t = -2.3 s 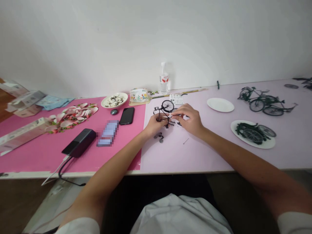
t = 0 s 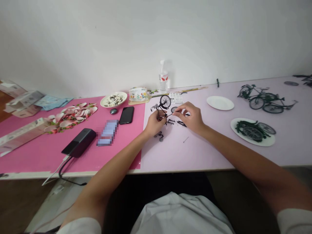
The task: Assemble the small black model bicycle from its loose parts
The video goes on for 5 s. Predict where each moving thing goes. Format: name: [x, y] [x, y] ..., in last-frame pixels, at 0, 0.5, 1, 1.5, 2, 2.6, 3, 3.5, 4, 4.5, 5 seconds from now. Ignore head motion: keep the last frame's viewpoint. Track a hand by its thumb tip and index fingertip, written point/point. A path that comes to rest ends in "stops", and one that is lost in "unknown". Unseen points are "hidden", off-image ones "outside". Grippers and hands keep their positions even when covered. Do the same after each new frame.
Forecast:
small black screwdriver: [175, 112] [174, 113] [175, 113] [174, 113] [179, 109] [185, 110] [181, 116] stops
right hand: [172, 113]/[176, 113] [172, 113]/[175, 114] [173, 113]/[175, 114] [173, 113]/[173, 115] [177, 109]/[176, 112] [180, 109]/[182, 109] [179, 116]/[180, 116] [192, 125]/[192, 120] [190, 121]/[191, 119] [190, 120]/[192, 118] [186, 117]/[185, 116]

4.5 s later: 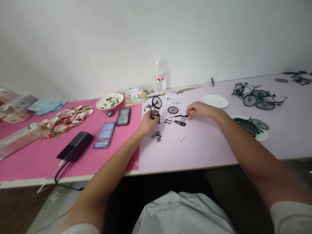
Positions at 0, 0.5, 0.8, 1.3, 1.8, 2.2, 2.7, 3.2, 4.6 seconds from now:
right hand: [187, 119]/[189, 117] [183, 117]/[182, 115] [182, 121]/[183, 121] [180, 112]/[177, 110] [181, 112]/[175, 108] [180, 112]/[174, 108] [178, 111]/[176, 109] [176, 113]/[174, 108] [172, 113]/[173, 113]

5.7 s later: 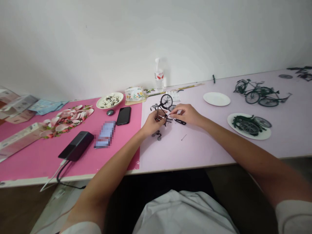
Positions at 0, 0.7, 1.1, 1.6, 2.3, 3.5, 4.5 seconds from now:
partly assembled black model bicycle: [162, 110] [163, 111] [163, 111] [161, 109] [158, 107] stops
small black screwdriver: hidden hidden hidden [176, 115] [179, 105] [170, 111] [169, 113]
left hand: [167, 119]/[166, 114] [169, 120]/[168, 117] [169, 120]/[168, 116] [167, 118]/[164, 115] [164, 116]/[162, 112] stops
right hand: [169, 116]/[169, 115] [167, 116]/[169, 115] [168, 114]/[169, 116] [176, 114]/[176, 115] [175, 106]/[174, 106] [170, 113]/[169, 113] [169, 116]/[165, 116]

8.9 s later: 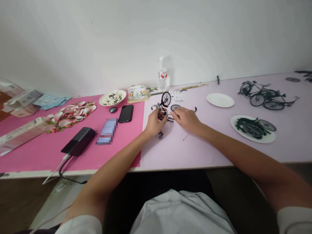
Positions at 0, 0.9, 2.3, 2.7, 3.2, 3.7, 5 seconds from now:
partly assembled black model bicycle: [162, 107] [161, 106] [161, 106] [161, 105] [161, 105] [157, 106] [153, 105]
small black screwdriver: [173, 114] [172, 114] [173, 113] [172, 113] [172, 112] [184, 103] [200, 92]
left hand: [167, 115]/[166, 111] [165, 115]/[164, 112] [164, 114]/[164, 110] [165, 113]/[164, 111] [163, 112]/[162, 114] [164, 110]/[162, 110] [157, 106]/[157, 109]
right hand: [172, 113]/[175, 118] [171, 116]/[172, 115] [171, 114]/[169, 120] [169, 115]/[170, 117] [170, 114]/[171, 118] [180, 103]/[179, 109] [198, 89]/[193, 94]

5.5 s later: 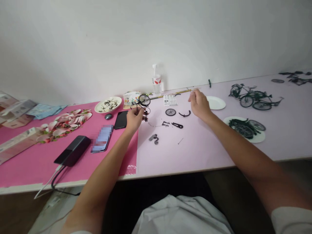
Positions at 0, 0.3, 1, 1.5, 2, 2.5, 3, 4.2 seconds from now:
partly assembled black model bicycle: [141, 107] [132, 105] [139, 107] [135, 106] [138, 107] [140, 108] [139, 107] [142, 107]
small black screwdriver: [194, 94] [193, 95] [180, 100] [177, 102] [166, 116] [173, 106] [178, 101] [202, 85]
small black luggage rack: [166, 124] [166, 124] [166, 124] [166, 124] [167, 124] [170, 113] [173, 110] [169, 122]
left hand: [145, 109]/[146, 110] [135, 105]/[136, 107] [142, 107]/[143, 107] [137, 106]/[139, 105] [140, 108]/[141, 107] [140, 108]/[143, 107] [141, 107]/[142, 107] [145, 107]/[146, 110]
right hand: [192, 92]/[191, 98] [191, 93]/[190, 99] [176, 108]/[180, 106] [173, 112]/[176, 109] [166, 129]/[168, 124] [171, 114]/[176, 113] [173, 109]/[181, 108] [193, 92]/[195, 87]

